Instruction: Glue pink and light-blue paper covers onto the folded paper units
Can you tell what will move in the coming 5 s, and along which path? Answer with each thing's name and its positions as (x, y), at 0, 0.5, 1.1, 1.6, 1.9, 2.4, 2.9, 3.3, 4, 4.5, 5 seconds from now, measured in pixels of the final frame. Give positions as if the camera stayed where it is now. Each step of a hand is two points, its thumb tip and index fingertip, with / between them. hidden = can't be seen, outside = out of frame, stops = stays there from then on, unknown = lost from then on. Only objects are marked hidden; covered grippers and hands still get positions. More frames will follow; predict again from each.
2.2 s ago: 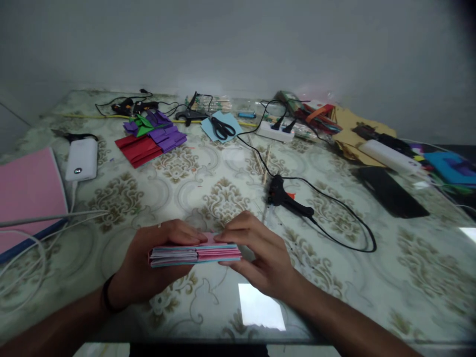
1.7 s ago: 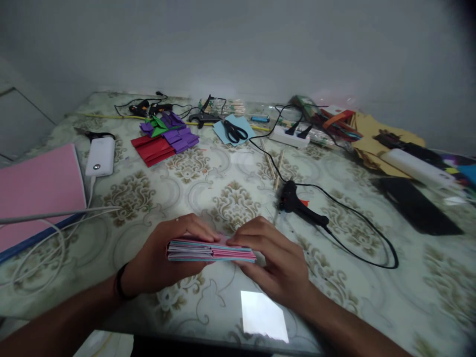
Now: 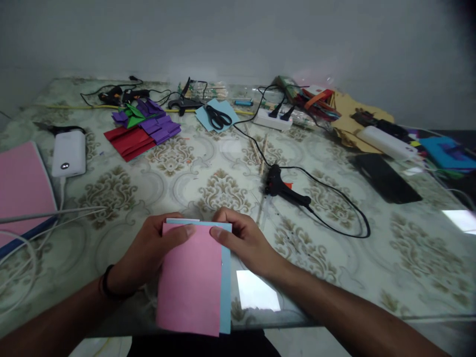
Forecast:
folded paper stack with pink and light-blue covers: (193, 276) (190, 261) (189, 235) (190, 234) (187, 234) (186, 234) (186, 233) (187, 234) (187, 235) (186, 234) (185, 229)
left hand: (197, 226)/(178, 243) (191, 217)/(186, 234) (195, 224)/(192, 208) (197, 225)/(194, 207) (197, 225)/(194, 205) (196, 224)/(193, 206) (196, 224)/(191, 205) (197, 224)/(193, 204) (196, 225)/(192, 205) (195, 224)/(192, 205) (193, 219)/(187, 206)
right hand: (206, 228)/(222, 238) (204, 230)/(212, 233) (207, 221)/(210, 226) (205, 228)/(213, 231) (204, 227)/(213, 233) (204, 221)/(214, 235) (204, 232)/(208, 229) (206, 218)/(213, 229) (203, 234)/(211, 227) (208, 219)/(222, 234) (220, 208)/(210, 210)

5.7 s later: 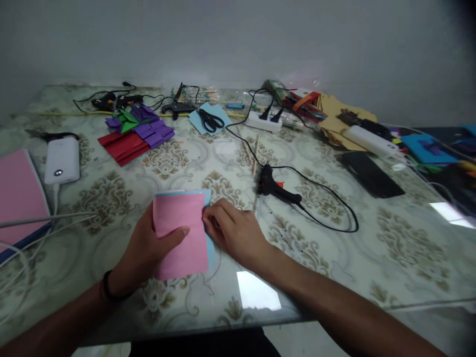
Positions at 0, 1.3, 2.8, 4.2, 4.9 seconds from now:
folded paper stack with pink and light-blue covers: (184, 233) (183, 227) (178, 224) (192, 217) (192, 214)
left hand: (187, 224)/(175, 208) (185, 227)/(183, 209) (181, 227)/(172, 223) (168, 202)/(171, 193) (177, 220)/(178, 197)
right hand: (205, 216)/(204, 218) (216, 204)/(216, 205) (231, 198)/(224, 211) (214, 220)/(204, 220) (211, 206)/(211, 189)

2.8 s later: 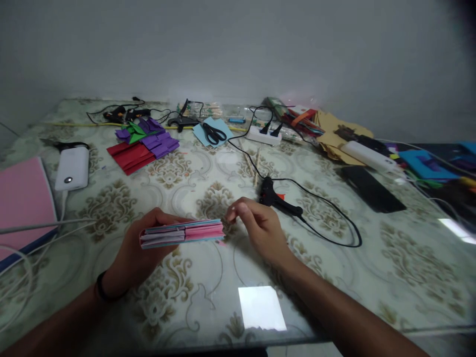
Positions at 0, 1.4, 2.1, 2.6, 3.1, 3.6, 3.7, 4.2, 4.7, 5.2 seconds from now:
folded paper stack with pink and light-blue covers: (182, 233) (196, 227) (195, 224) (198, 222) (198, 223) (196, 229) (193, 226) (189, 221) stops
black hot glue gun with orange trigger: (273, 198) (273, 198) (273, 198) (273, 198) (273, 198) (273, 198) (273, 198) (273, 198) (273, 198) (261, 194)
left hand: (185, 236)/(176, 232) (174, 211)/(176, 202) (180, 229)/(182, 206) (192, 244)/(204, 224) (195, 239)/(200, 224) (182, 208)/(178, 217) (173, 194)/(171, 195) (187, 239)/(203, 226) (195, 245)/(217, 222) (198, 243)/(216, 221)
right hand: (234, 209)/(227, 221) (217, 230)/(208, 230) (214, 217)/(214, 199) (214, 220)/(213, 203) (216, 222)/(213, 207) (205, 256)/(196, 244) (203, 257)/(194, 244) (209, 249)/(201, 245) (283, 209)/(277, 195) (255, 206)/(259, 206)

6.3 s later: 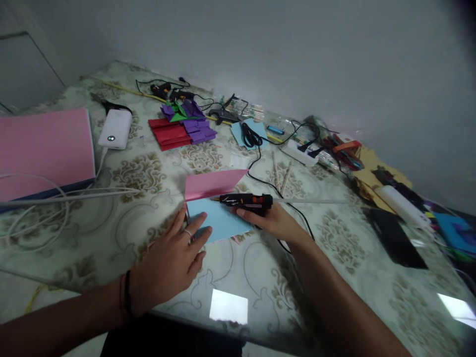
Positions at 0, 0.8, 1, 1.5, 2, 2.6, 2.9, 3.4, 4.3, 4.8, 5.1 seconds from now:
black hot glue gun with orange trigger: (247, 202) (247, 206) (246, 206) (229, 204) (218, 204) (219, 205) (223, 209) (227, 214) (227, 222) (231, 231) (234, 233)
left hand: (203, 250)/(210, 231) (209, 246)/(213, 225) (209, 246)/(212, 225) (211, 247)/(212, 225) (198, 245)/(208, 229) (196, 251)/(200, 240) (197, 248)/(199, 238) (196, 193)/(208, 196) (207, 204)/(222, 213) (208, 204)/(223, 212) (209, 210)/(221, 212)
right hand: (234, 211)/(228, 208) (235, 214)/(227, 213) (233, 215)/(226, 213) (219, 212)/(213, 205) (209, 211)/(203, 207) (208, 211)/(206, 209) (213, 216)/(210, 216) (217, 224)/(221, 226) (219, 234)/(221, 230) (222, 244)/(226, 240) (224, 245)/(230, 242)

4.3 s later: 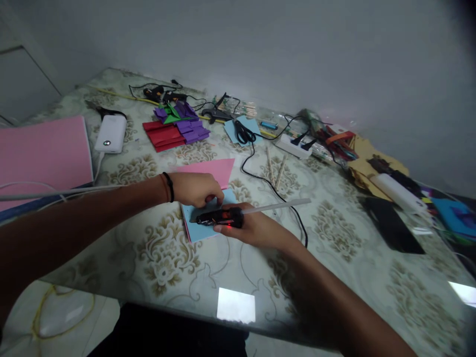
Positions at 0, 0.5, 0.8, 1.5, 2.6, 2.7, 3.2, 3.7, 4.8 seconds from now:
black hot glue gun with orange trigger: (221, 217) (225, 225) (228, 227) (235, 225) (266, 221) (268, 221) (278, 216) (260, 194) (270, 215)
left hand: (202, 201)/(217, 210) (203, 201)/(218, 208) (204, 207)/(217, 208) (204, 210)/(209, 206) stops
right hand: (213, 228)/(216, 225) (216, 238)/(220, 234) (218, 239)/(224, 236) (225, 237)/(231, 233) (254, 230)/(252, 230) (257, 229)/(254, 228) (267, 223)/(260, 222) (251, 199)/(244, 193) (260, 221)/(252, 219)

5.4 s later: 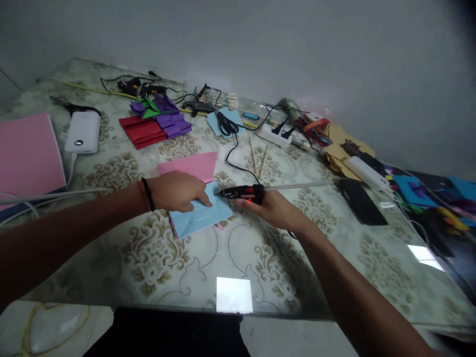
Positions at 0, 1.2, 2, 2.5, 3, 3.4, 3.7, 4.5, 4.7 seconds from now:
black hot glue gun with orange trigger: (244, 193) (244, 197) (238, 194) (224, 195) (222, 206) (239, 196) (237, 192) (246, 201) (264, 198)
left hand: (191, 206)/(208, 206) (191, 206)/(208, 206) (190, 207)/(197, 209) (186, 193)/(189, 201) (176, 194)/(184, 201) (173, 197)/(186, 203) (174, 198)/(186, 204) stops
right hand: (235, 201)/(229, 197) (236, 204)/(230, 201) (228, 202)/(222, 198) (216, 202)/(218, 203) (214, 214)/(217, 213) (229, 204)/(233, 203) (226, 199)/(225, 199) (235, 211)/(231, 209) (254, 205)/(249, 206)

